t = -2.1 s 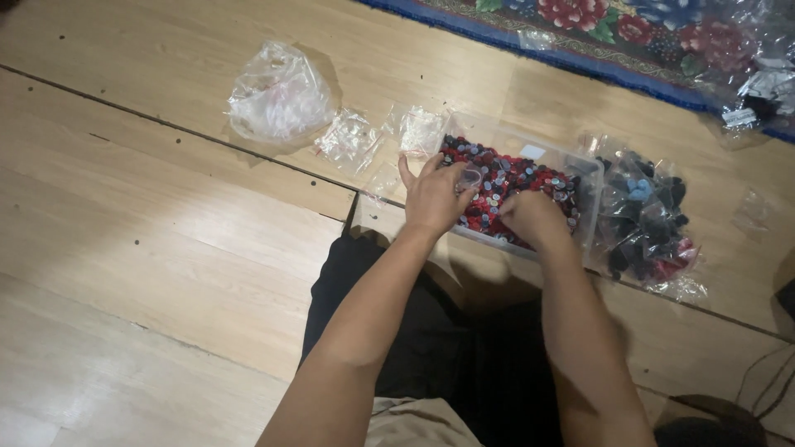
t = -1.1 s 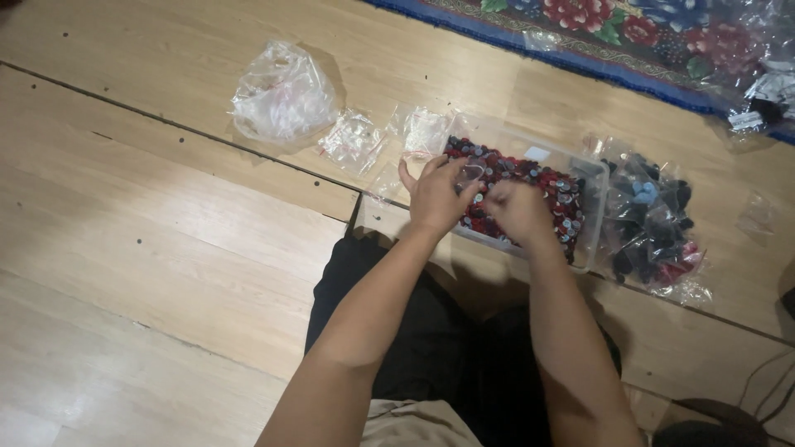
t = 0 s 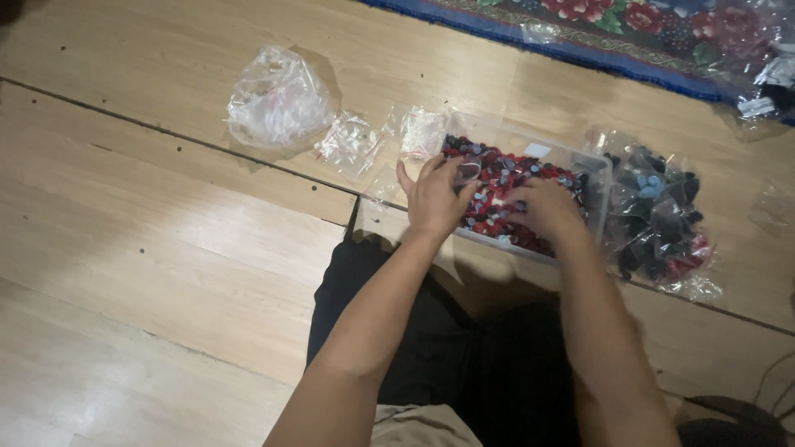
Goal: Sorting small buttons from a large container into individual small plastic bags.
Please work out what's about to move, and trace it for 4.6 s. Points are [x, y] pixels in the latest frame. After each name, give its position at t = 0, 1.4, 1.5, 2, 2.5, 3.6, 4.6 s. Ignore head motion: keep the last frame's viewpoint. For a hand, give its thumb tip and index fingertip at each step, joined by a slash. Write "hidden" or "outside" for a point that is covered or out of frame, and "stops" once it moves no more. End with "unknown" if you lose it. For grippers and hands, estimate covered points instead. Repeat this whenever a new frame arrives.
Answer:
small clear zip bag with red seal line: [467, 173] [474, 177] [475, 178] [466, 167] [470, 175] [477, 174] [495, 215]
left hand: [472, 186]/[460, 161] [479, 192]/[467, 164] [479, 192]/[467, 164] [474, 180]/[458, 154] [476, 188]/[461, 160] [498, 174]/[476, 169] [492, 218]/[488, 205]
right hand: [513, 220]/[508, 206] [522, 179]/[517, 169] [515, 174]/[510, 165] [502, 174]/[498, 170] [522, 203]/[515, 202] [474, 214]/[486, 177] [496, 215]/[496, 215]

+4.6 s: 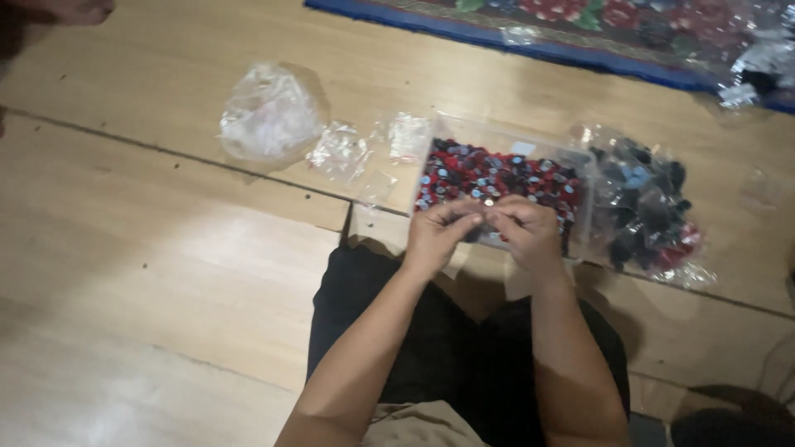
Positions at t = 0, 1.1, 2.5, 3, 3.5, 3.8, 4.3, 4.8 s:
small clear zip bag with red seal line: [484, 216] [721, 198] [721, 198] [721, 198] [721, 198] [721, 198] hidden hidden
small clear zip bag: [376, 189] [383, 191] [478, 211] [476, 220] [479, 201] [484, 201] stops
left hand: [483, 219]/[479, 207] [378, 188]/[381, 180] [468, 216]/[463, 214] [480, 241]/[488, 209] [484, 212]/[482, 186] [487, 213]/[484, 186] stops
right hand: [488, 217]/[487, 216] [528, 213]/[532, 199] [486, 221]/[488, 222] [487, 233]/[489, 233] [547, 212]/[538, 204] [519, 200]/[509, 190] [523, 200]/[523, 186] [512, 196]/[499, 181]

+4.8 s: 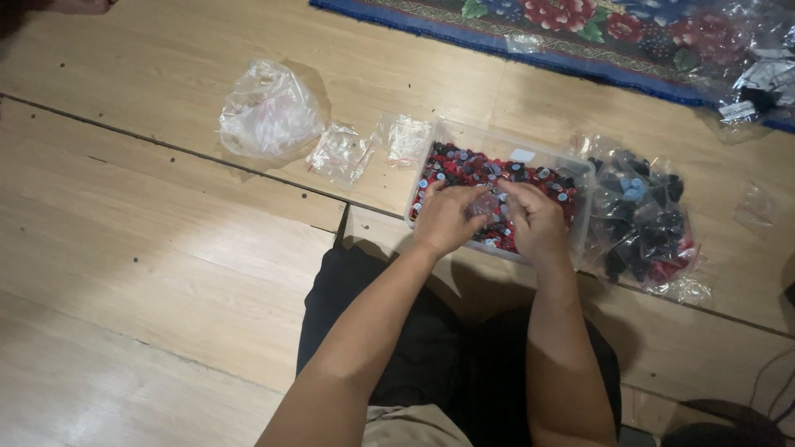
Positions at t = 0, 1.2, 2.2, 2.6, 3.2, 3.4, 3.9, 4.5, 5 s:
small clear zip bag: [486, 206] [471, 196] [479, 202] [475, 194] [489, 210] [489, 211] [469, 187] [486, 208] [483, 208]
left hand: [485, 222]/[487, 189] [475, 205]/[469, 178] [484, 215]/[482, 188] [478, 209]/[473, 179] [485, 229]/[491, 200] [487, 229]/[489, 200] [473, 199]/[464, 173] [485, 223]/[488, 197] [489, 224]/[488, 195]
right hand: [509, 200]/[496, 185] [500, 224]/[496, 219] [510, 202]/[506, 200] [501, 231]/[500, 224] [505, 208]/[513, 201] [503, 206]/[503, 200] [506, 226]/[512, 216] [511, 207]/[514, 195] [499, 200]/[489, 192]

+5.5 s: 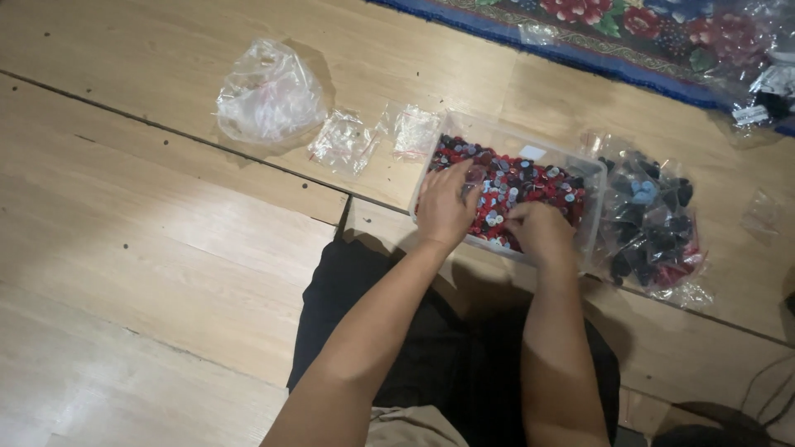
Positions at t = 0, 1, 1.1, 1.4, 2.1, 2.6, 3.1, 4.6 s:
left hand: [481, 190]/[473, 162] [486, 203]/[483, 174] [487, 203]/[484, 175] [485, 202]/[482, 175] [485, 204]/[484, 175] [480, 196]/[476, 170] [483, 201]/[479, 175] [484, 208]/[481, 177]
right hand: [512, 228]/[508, 220] [521, 210]/[519, 205] [512, 219]/[509, 211] [511, 217]/[516, 212] [531, 223]/[525, 214] [506, 231]/[498, 218] [508, 221]/[500, 217] [508, 215]/[504, 215]

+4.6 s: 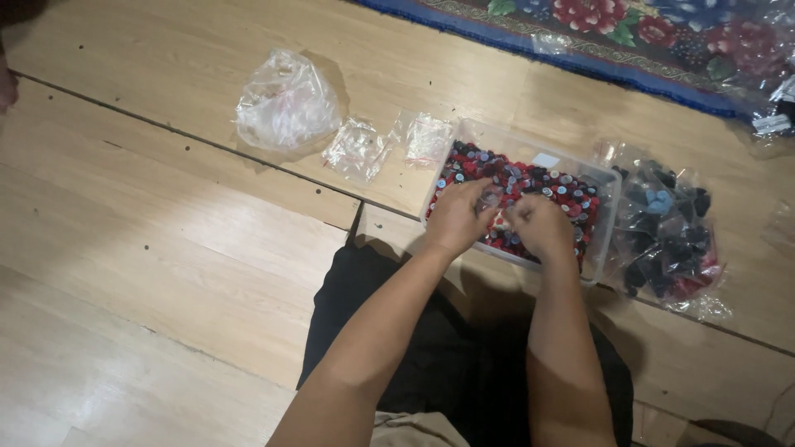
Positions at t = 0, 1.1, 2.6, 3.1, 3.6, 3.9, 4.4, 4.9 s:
right hand: [516, 221]/[512, 222] [498, 188]/[489, 178] [532, 208]/[527, 200] [517, 205]/[510, 190] [533, 233]/[527, 228] [523, 211]/[517, 202] [522, 227]/[521, 219] [526, 210]/[523, 200]

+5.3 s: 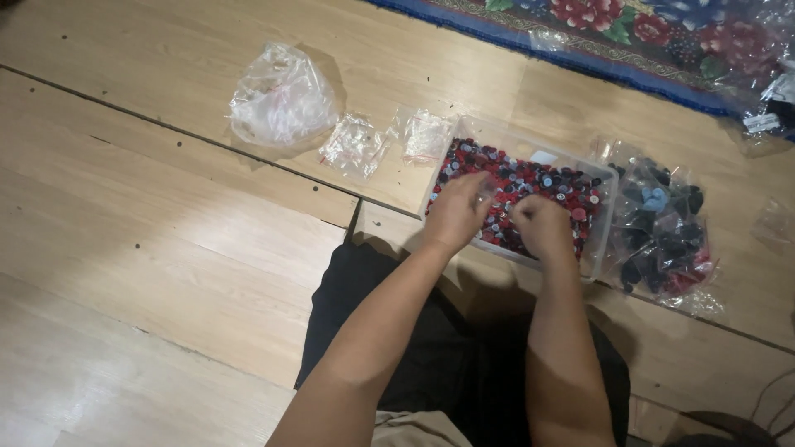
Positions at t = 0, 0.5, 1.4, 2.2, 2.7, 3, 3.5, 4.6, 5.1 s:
small clear zip bag: [487, 190] [484, 188] [495, 201] [490, 197] [497, 200] [495, 209] [496, 210] [609, 197] hidden
left hand: [487, 205]/[486, 175] [485, 201]/[480, 173] [493, 215]/[495, 186] [489, 213]/[488, 182] [489, 216]/[493, 180] [485, 204]/[489, 198] [487, 206]/[491, 205] [409, 160]/[411, 166] [402, 144]/[404, 139]
right hand: [517, 216]/[515, 214] [492, 216]/[487, 208] [506, 224]/[502, 219] [512, 205]/[512, 204] [507, 203]/[505, 192] [507, 204]/[503, 193] [508, 207]/[509, 198] [603, 201]/[607, 195] [525, 205]/[525, 196]

